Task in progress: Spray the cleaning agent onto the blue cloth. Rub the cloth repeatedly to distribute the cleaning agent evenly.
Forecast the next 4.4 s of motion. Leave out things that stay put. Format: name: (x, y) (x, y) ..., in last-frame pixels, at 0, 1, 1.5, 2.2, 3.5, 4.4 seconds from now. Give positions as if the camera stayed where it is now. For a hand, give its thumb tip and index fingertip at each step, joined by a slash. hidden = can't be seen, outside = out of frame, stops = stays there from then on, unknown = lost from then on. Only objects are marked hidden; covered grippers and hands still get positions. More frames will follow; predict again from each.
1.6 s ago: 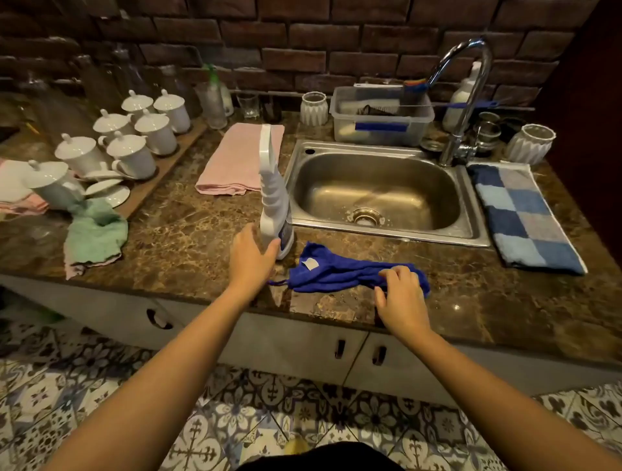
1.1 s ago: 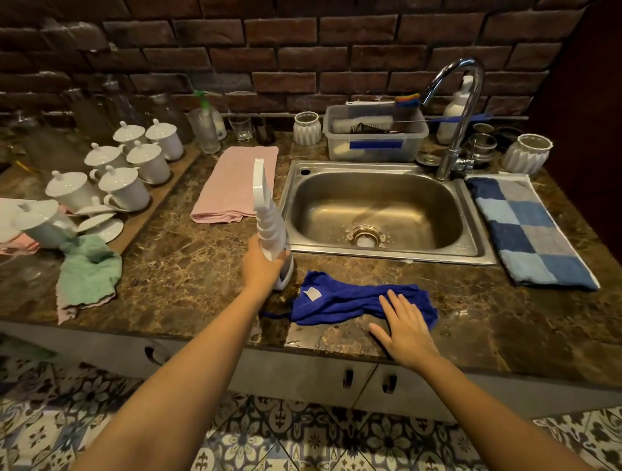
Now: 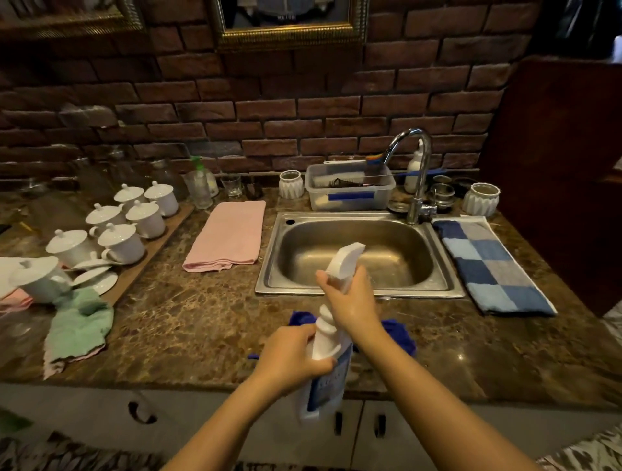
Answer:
white spray bottle: (329, 342) (345, 430) (356, 426) (388, 430) (243, 285) (246, 288)
blue cloth: (391, 333) (391, 333) (391, 333) (391, 333) (343, 339) (351, 338)
left hand: (338, 354)/(326, 345) (367, 436)/(360, 408) (380, 439)/(372, 413) (400, 448)/(393, 420) (259, 279)/(232, 274) (331, 326)/(328, 308)
right hand: (317, 272)/(339, 264) (347, 352)/(350, 360) (360, 354)/(363, 377) (392, 361)/(392, 372) (401, 341)/(404, 329) (399, 341)/(396, 350)

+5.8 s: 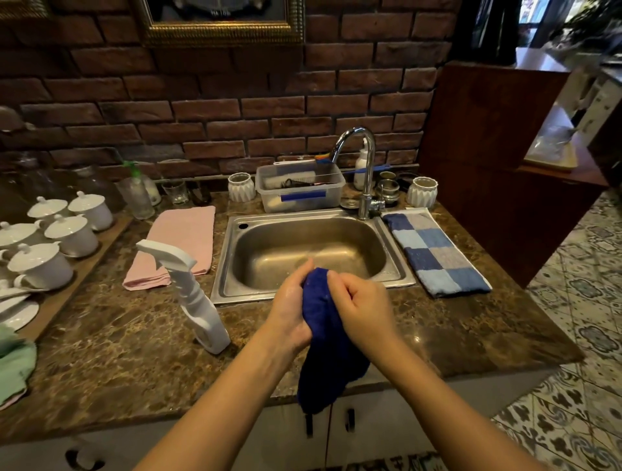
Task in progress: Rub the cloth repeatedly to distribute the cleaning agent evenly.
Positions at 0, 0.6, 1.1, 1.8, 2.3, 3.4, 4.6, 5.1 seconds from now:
blue cloth: (328, 340) (351, 349) (347, 349) (339, 353) (337, 354) (348, 353) (353, 362) (353, 375)
left hand: (319, 259)/(343, 273) (338, 264)/(363, 278) (334, 261)/(357, 282) (327, 264)/(344, 280) (330, 269)/(345, 282) (334, 272)/(351, 279) (336, 287)/(356, 294) (349, 291)/(361, 295)
right hand: (329, 273)/(333, 307) (337, 257)/(340, 294) (338, 246)/(341, 288) (324, 257)/(328, 298) (327, 261)/(339, 304) (353, 260)/(351, 296) (346, 269)/(343, 304) (341, 279)/(332, 301)

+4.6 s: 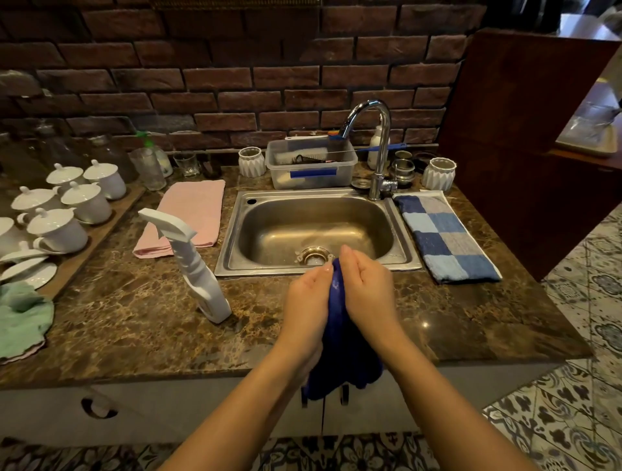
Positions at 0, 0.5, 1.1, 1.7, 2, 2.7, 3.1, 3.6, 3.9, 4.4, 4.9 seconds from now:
blue cloth: (341, 340) (340, 352) (316, 323) (343, 309) (321, 330) (315, 368) (320, 351) (329, 343) (322, 323) (323, 314) (370, 292)
left hand: (329, 265)/(349, 273) (339, 269)/(352, 274) (265, 243)/(281, 253) (304, 330)/(306, 346) (266, 265)/(297, 282) (292, 265)/(314, 282) (300, 260)/(326, 278) (301, 254)/(332, 266) (327, 276)/(337, 282) (298, 227)/(320, 247) (341, 209)/(368, 219)
right hand: (340, 247)/(336, 282) (336, 257)/(325, 279) (347, 272)/(328, 283) (361, 219)/(357, 237) (354, 243)/(349, 273) (306, 255)/(305, 298) (326, 246)/(321, 284) (316, 247)/(302, 260) (326, 253)/(333, 272) (337, 228)/(336, 258) (355, 169)/(342, 205)

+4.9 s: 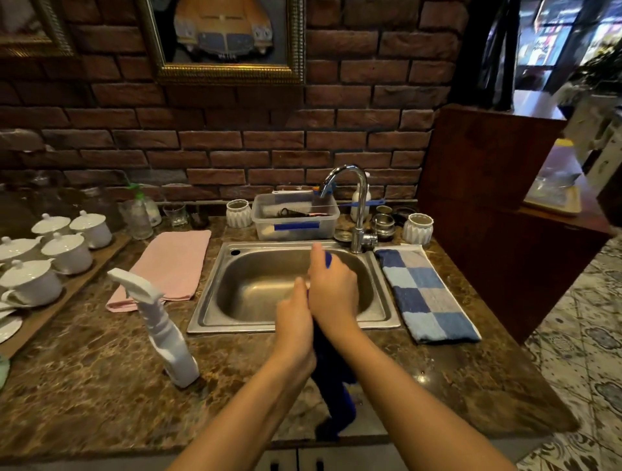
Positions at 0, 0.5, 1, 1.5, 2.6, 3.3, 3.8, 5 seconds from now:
blue cloth: (330, 364) (315, 331) (316, 277) (304, 269) (318, 256) (319, 249) (316, 248) (323, 260)
left hand: (304, 276)/(330, 286) (303, 265)/(325, 279) (286, 267)/(287, 263) (268, 253)/(277, 259) (309, 221)/(323, 232) (305, 220)/(325, 229) (309, 240)/(311, 248) (312, 229)/(328, 237)
right hand: (315, 239)/(306, 271) (329, 228)/(310, 254) (335, 211)/(337, 229) (322, 227)/(315, 229) (319, 211)/(314, 226) (316, 223)/(311, 218) (327, 227)/(318, 231) (321, 218)/(317, 234)

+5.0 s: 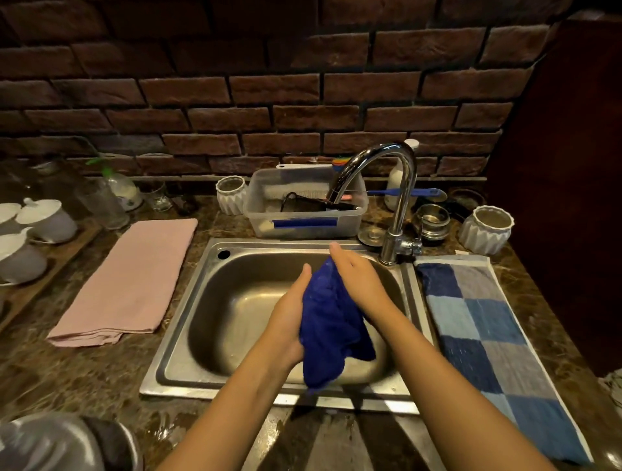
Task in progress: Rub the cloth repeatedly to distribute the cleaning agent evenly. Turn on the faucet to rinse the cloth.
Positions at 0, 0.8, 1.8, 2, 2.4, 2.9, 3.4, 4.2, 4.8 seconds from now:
blue cloth: (328, 322) (328, 308) (308, 311) (327, 337) (327, 322) (329, 293) (336, 285) (333, 277) (333, 277)
left hand: (314, 267)/(341, 278) (314, 280)/(324, 276) (314, 265)/(319, 289) (331, 284)/(341, 293) (327, 267)/(337, 279) (326, 264)/(321, 290) (331, 261)/(328, 280) (324, 254)/(329, 274) (324, 251)/(329, 271)
right hand: (330, 243)/(323, 269) (327, 255)/(320, 271) (295, 297)/(302, 284) (321, 259)/(326, 281) (331, 253)/(331, 274) (384, 256)/(377, 264) (413, 226)/(413, 240) (419, 230)/(418, 240) (421, 230)/(421, 241)

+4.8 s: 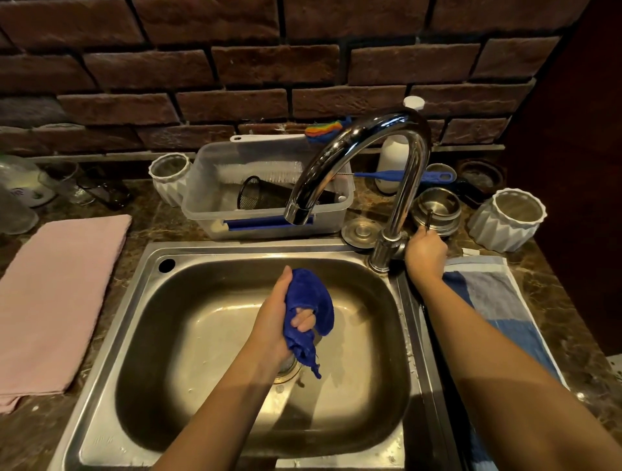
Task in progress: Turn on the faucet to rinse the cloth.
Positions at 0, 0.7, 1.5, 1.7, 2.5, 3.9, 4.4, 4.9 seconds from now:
blue cloth: (307, 311) (311, 311) (295, 317) (291, 315) (279, 324) (288, 314) (283, 352) (277, 337)
left hand: (293, 271)/(301, 305) (297, 272)/(308, 297) (283, 276)/(302, 304) (285, 273)/(306, 298) (276, 281)/(284, 290) (278, 311)/(283, 308) (276, 288)/(300, 309) (265, 286)/(296, 308)
right hand: (425, 227)/(423, 237) (427, 226)/(423, 238) (409, 234)/(409, 237) (311, 264)/(293, 284) (266, 302)/(277, 300) (308, 295)/(312, 291) (273, 311)/(280, 326) (279, 303)/(283, 319)

